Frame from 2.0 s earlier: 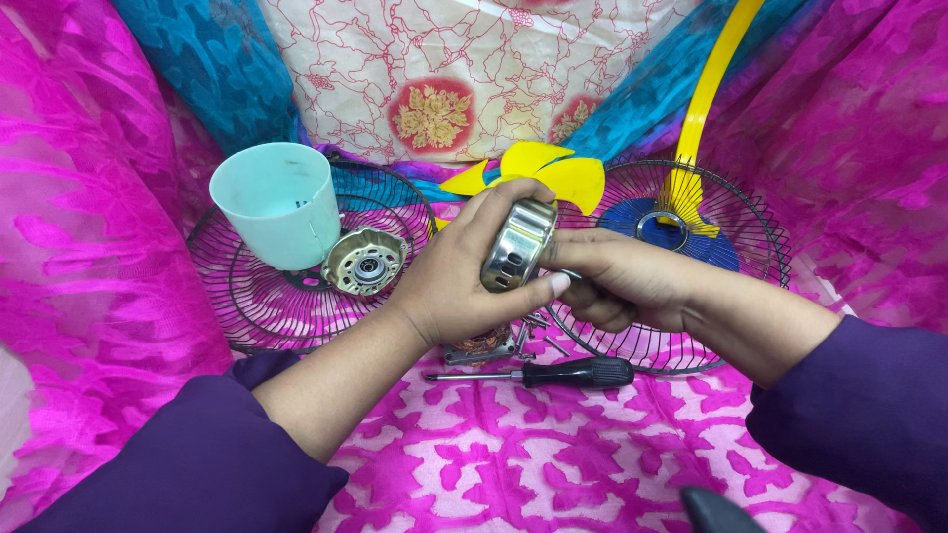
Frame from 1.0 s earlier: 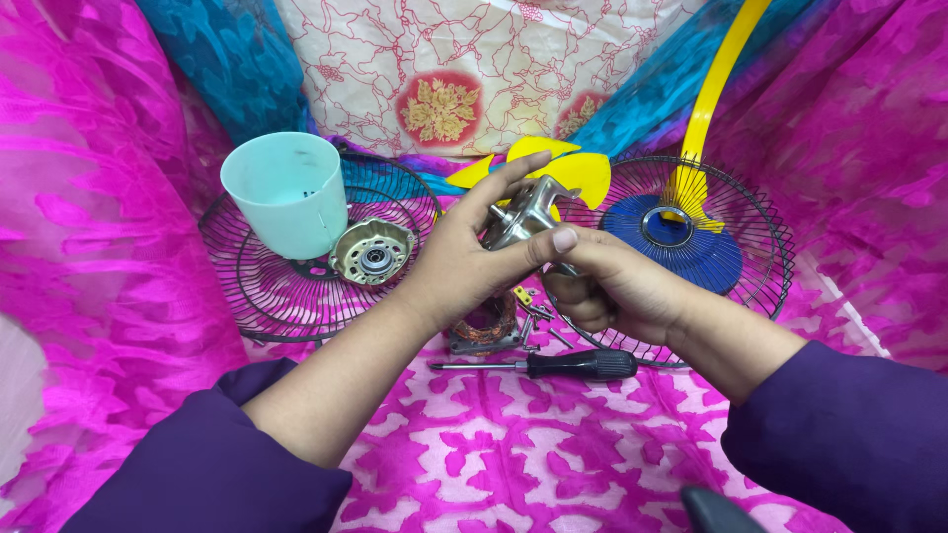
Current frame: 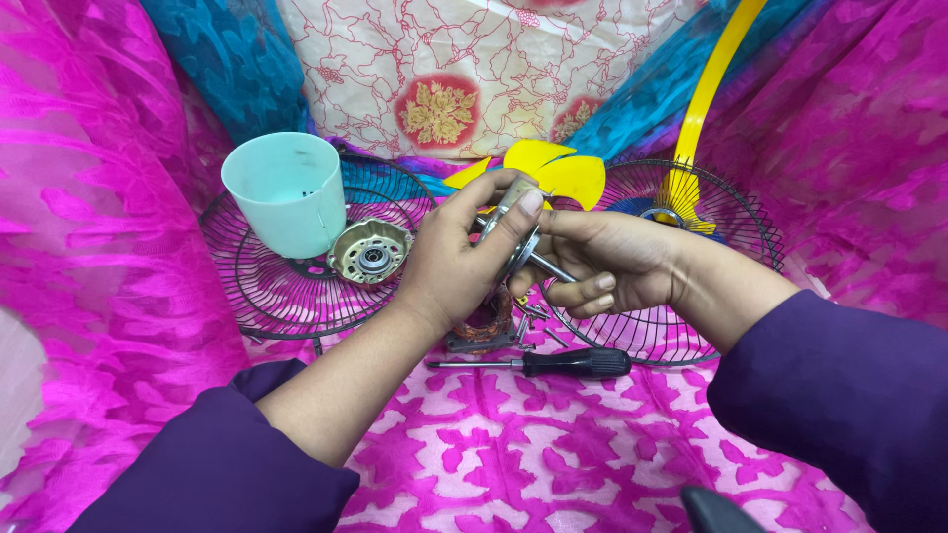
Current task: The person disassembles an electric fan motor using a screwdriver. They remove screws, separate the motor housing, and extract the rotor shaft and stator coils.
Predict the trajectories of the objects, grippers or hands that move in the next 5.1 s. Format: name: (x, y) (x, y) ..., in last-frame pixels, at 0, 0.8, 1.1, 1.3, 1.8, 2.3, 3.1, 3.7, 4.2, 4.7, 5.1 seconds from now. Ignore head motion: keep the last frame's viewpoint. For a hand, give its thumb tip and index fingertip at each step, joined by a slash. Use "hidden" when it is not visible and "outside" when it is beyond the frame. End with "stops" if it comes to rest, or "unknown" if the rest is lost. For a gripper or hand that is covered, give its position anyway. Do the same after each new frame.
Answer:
metal motor housing with rotor shaft: (514, 237) (499, 246) (495, 230) (508, 246) (521, 228) (535, 243) (537, 250) (531, 241) (528, 236) (537, 230) (544, 227)
left hand: (532, 205)/(520, 180) (494, 199)/(503, 209) (511, 206)/(495, 173) (531, 247)/(518, 190) (546, 224)/(521, 169) (554, 243)/(543, 192) (554, 227)/(531, 193) (557, 261)/(510, 218) (547, 242)/(507, 231) (563, 243)/(509, 215) (572, 242)/(529, 232)
right hand: (523, 208)/(514, 295) (513, 259)/(507, 239) (519, 252)/(509, 215) (542, 246)/(519, 261) (529, 253)/(522, 229) (564, 226)/(547, 269) (524, 270)/(510, 224) (545, 250)/(551, 270) (542, 237)/(542, 264) (554, 232)/(544, 255) (522, 270)/(513, 241)

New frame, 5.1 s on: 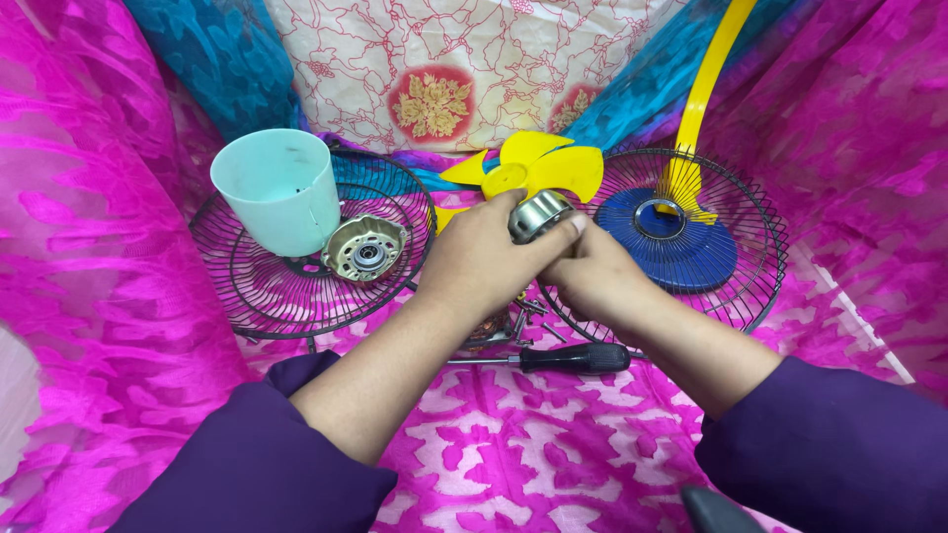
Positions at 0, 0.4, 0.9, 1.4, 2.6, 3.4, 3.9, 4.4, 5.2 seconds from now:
metal motor housing with rotor shaft: (541, 218) (522, 224) (535, 222) (536, 220) (528, 236) (532, 214) (540, 229) (526, 228) (528, 217)
left hand: (570, 233)/(525, 222) (554, 217)/(507, 232) (570, 237)/(514, 235) (563, 236)/(541, 213) (563, 288)/(562, 194) (565, 203)/(557, 191) (564, 227)/(564, 201) (552, 228)/(548, 226) (559, 246)/(532, 192)
right hand: (519, 262)/(509, 232) (511, 269)/(528, 229) (522, 256)/(519, 250) (520, 260)/(507, 242) (556, 230)/(553, 270) (520, 241)/(524, 245) (552, 228)/(563, 261) (547, 222)/(568, 259) (556, 191)/(570, 242)

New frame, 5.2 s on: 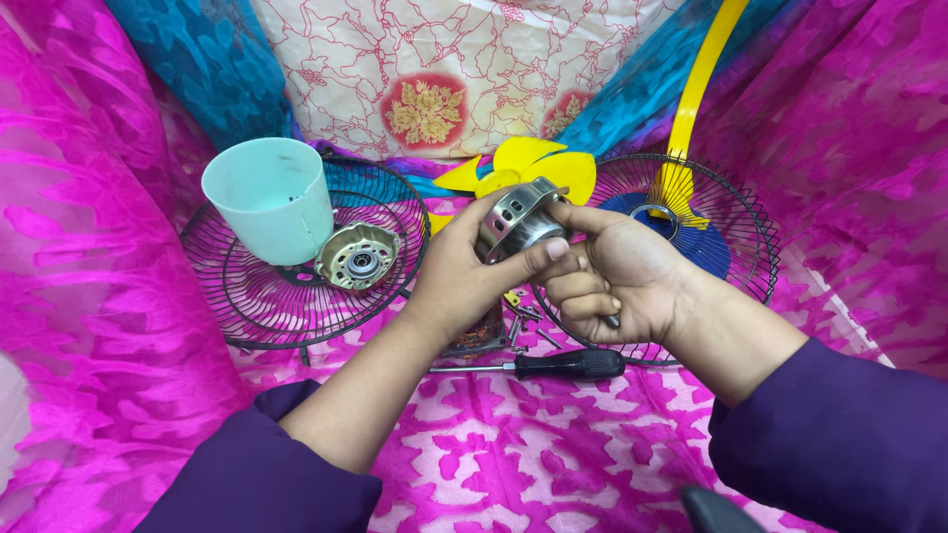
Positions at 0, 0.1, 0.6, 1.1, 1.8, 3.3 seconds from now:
left hand: (552, 253)/(526, 199) (534, 228)/(500, 186) (535, 214)/(508, 230) (546, 222)/(507, 231) (555, 209)/(499, 216) (541, 232)/(507, 222)
right hand: (550, 198)/(563, 249) (547, 201)/(559, 244) (540, 208)/(558, 257) (543, 212)/(548, 244) (530, 227)/(518, 265) (526, 243)/(525, 264)

